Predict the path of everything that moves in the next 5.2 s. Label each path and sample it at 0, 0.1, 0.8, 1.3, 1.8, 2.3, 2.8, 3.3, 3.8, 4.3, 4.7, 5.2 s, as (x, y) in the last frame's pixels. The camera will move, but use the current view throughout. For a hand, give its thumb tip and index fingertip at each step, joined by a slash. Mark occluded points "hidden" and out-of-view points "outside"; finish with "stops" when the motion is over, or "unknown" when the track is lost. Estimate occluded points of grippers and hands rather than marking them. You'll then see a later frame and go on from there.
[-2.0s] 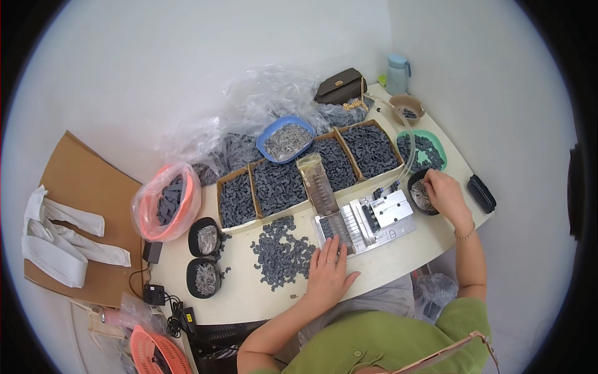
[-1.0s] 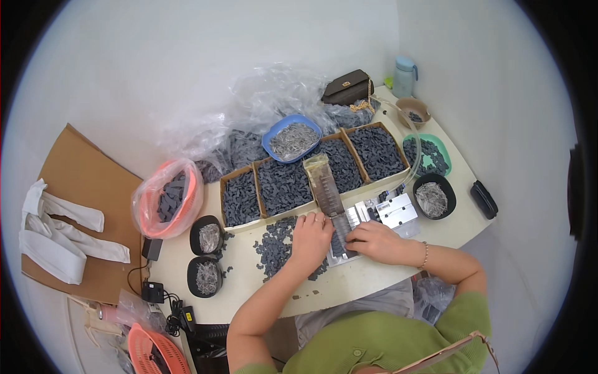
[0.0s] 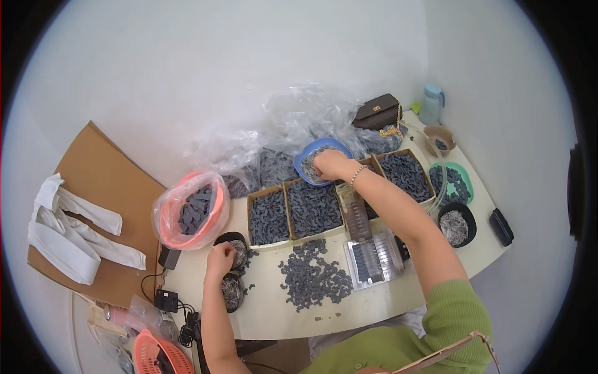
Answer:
clear hinged jig lid with taped end: (354, 212) (354, 212) (354, 212) (354, 212) (354, 212) (354, 212) (354, 212) (354, 212) (354, 212) (354, 212) (354, 212) (368, 262)
left hand: (235, 253)/(233, 253) (235, 253)/(232, 253) (284, 252)/(283, 254) (366, 267)/(365, 264) (296, 252)/(294, 251) (323, 264)/(322, 248) (370, 275)/(359, 246) (371, 288)/(366, 259) (366, 288)/(362, 262) (376, 291)/(364, 263) (367, 279)/(357, 252) (329, 272)/(323, 254)
right hand: (324, 177)/(324, 175) (323, 174)/(323, 173) (333, 164)/(332, 160) (360, 209)/(361, 208) (369, 249)/(367, 245) (377, 255)/(369, 246) (380, 259)/(372, 247) (378, 256)/(371, 242) (386, 264)/(374, 253) (363, 243)/(364, 237) (347, 168)/(350, 162) (379, 300)/(373, 291)

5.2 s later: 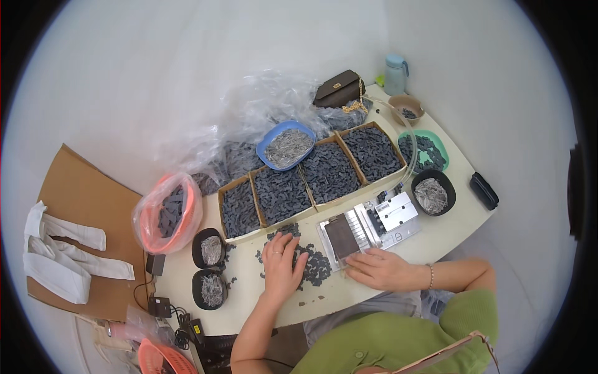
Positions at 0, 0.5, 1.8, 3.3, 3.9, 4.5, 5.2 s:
clear hinged jig lid with taped end: (344, 241) (344, 241) (322, 190) stops
left hand: (306, 256)/(297, 239) (320, 268)/(317, 254) (218, 211)/(212, 204) (286, 202)/(287, 197) (323, 236)/(324, 233) (338, 269)/(345, 253) (298, 233)/(299, 230)
right hand: (361, 279)/(353, 270) (359, 273)/(350, 269) (376, 161)/(375, 158) (358, 263)/(345, 253) (350, 250)/(349, 246) (334, 161)/(333, 161) (348, 262)/(343, 250)

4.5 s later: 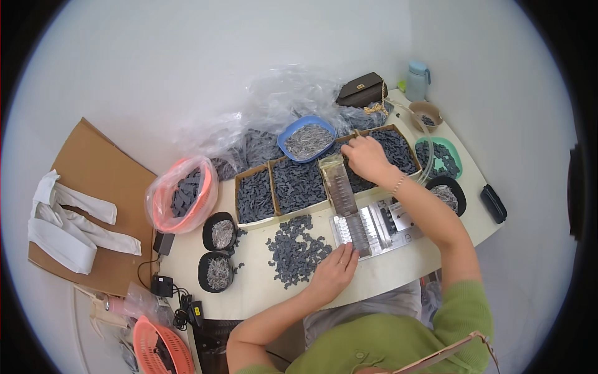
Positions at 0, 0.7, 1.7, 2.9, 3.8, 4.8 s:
left hand: (345, 264)/(353, 249) (309, 225)/(311, 222) (322, 236)/(327, 228) (304, 225)/(308, 220) (316, 229)/(316, 224) (313, 248)/(317, 238)
right hand: (351, 158)/(350, 157) (355, 258)/(352, 245) (353, 252)/(349, 239) (349, 227)/(346, 222) (347, 226)/(346, 223) (438, 157)/(439, 153)

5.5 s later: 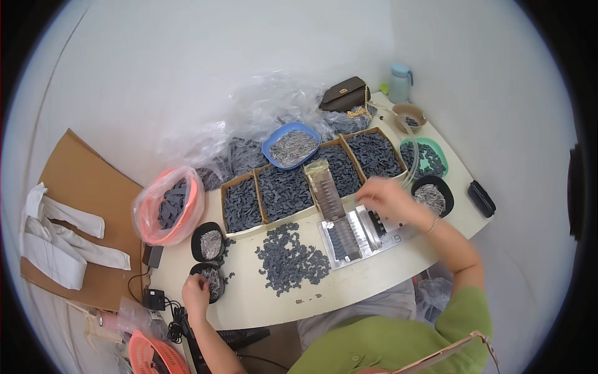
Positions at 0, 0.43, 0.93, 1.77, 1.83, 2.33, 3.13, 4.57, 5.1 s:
left hand: (206, 285)/(203, 283) (210, 271)/(209, 272) (345, 255)/(344, 252) (350, 262)/(334, 229) (349, 262)/(333, 229) (222, 242)/(217, 236) (218, 236)/(217, 235) (348, 257)/(335, 228) (351, 256)/(338, 227)
right hand: (366, 198)/(362, 193) (343, 237)/(339, 231) (429, 198)/(427, 194) (355, 245)/(354, 243) (356, 246)/(355, 244) (361, 261)/(356, 249) (298, 157)/(299, 155) (356, 239)/(348, 225) (354, 239)/(347, 221)

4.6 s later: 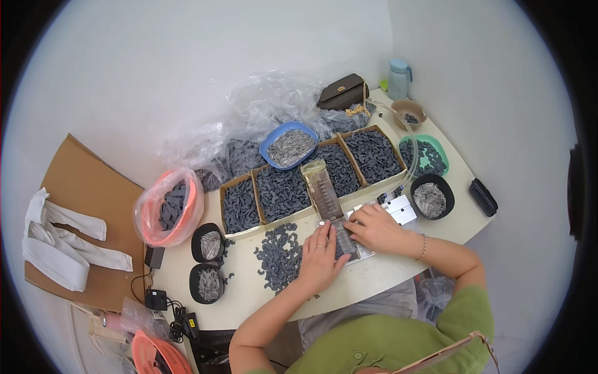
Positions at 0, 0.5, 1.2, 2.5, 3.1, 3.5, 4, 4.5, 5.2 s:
clear hinged jig lid with taped end: (321, 190) (321, 190) (321, 190) (321, 194) (343, 243) (337, 228) (321, 189) stops
strip of dark gray links: (334, 242) (334, 242) (334, 242) (334, 242) (333, 239) (332, 238) (332, 236) (158, 194) hidden
left hand: (346, 257)/(332, 228) (349, 256)/(335, 227) (349, 268)/(340, 239) (328, 284)/(328, 270) (318, 260)/(318, 252) (330, 266)/(331, 257) (334, 257)/(334, 253) (185, 200)/(179, 194) (294, 230)/(296, 220)
right hand: (353, 239)/(345, 225) (352, 239)/(344, 221) (356, 254)/(345, 229) (315, 181)/(316, 172) (354, 289)/(348, 276) (348, 230)/(344, 223) (367, 157)/(363, 151) (372, 165)/(372, 160) (362, 222)/(360, 217)

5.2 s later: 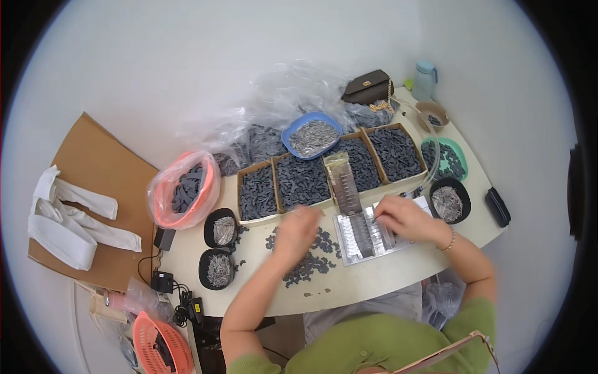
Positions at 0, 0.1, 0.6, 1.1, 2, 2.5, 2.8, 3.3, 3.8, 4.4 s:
left hand: (312, 221)/(314, 211) (340, 250)/(346, 241) (332, 256)/(338, 249) (309, 188)/(308, 182) (346, 255)/(352, 247) (326, 253)/(332, 241) (312, 236)/(313, 231) (344, 238)/(348, 233) (353, 239)/(352, 233) (351, 248)/(349, 238)
right hand: (381, 219)/(379, 214) (372, 232)/(371, 227) (365, 259)/(360, 251) (372, 213)/(365, 210) (364, 235)/(359, 233) (362, 249)/(357, 244) (366, 250)/(358, 244) (358, 231)/(352, 226) (332, 216)/(326, 214) (322, 228)/(320, 225)

